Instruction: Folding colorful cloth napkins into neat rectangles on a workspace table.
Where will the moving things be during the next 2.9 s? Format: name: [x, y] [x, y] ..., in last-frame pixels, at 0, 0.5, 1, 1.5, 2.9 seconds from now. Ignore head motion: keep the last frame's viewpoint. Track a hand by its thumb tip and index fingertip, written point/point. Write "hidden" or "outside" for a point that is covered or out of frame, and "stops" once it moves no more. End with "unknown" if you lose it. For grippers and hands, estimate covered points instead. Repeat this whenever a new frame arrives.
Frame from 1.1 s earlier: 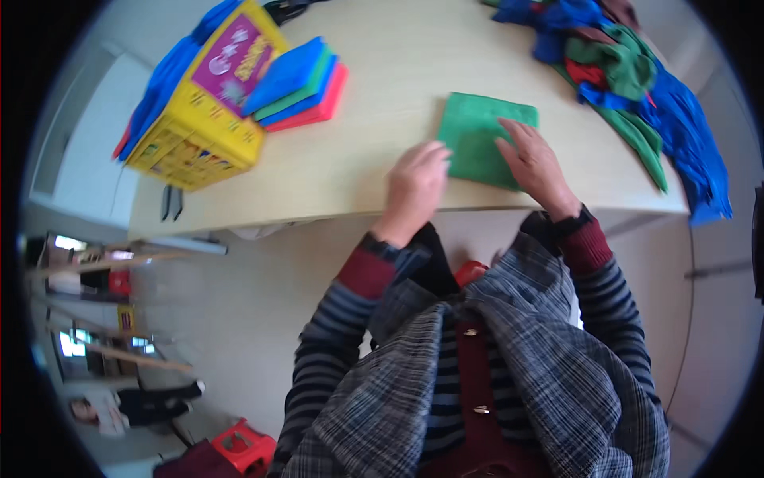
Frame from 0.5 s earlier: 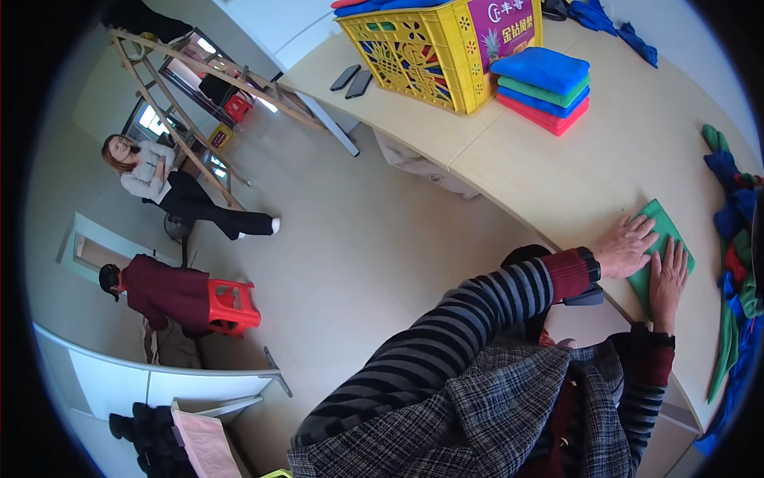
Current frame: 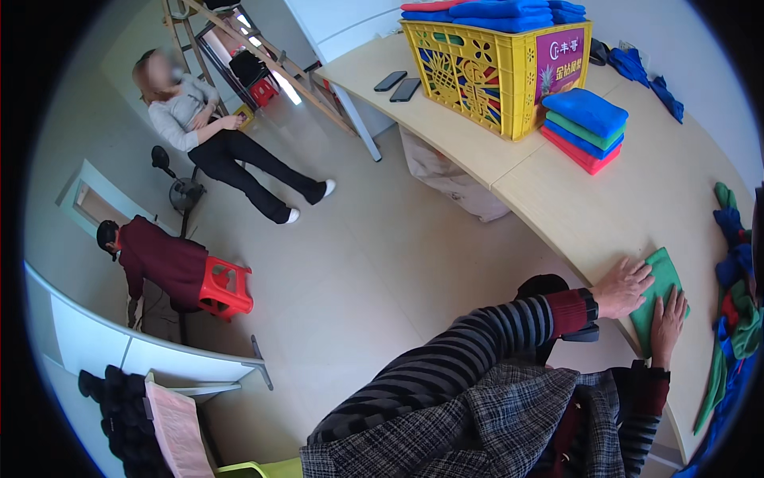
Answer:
folded green cloth napkin: [657, 299] [652, 302] [652, 300] [650, 300] [637, 308]
left hand: [642, 302]/[649, 276] [639, 313]/[648, 286] [638, 321]/[648, 294] [631, 324]/[642, 295] [608, 320]/[606, 326]

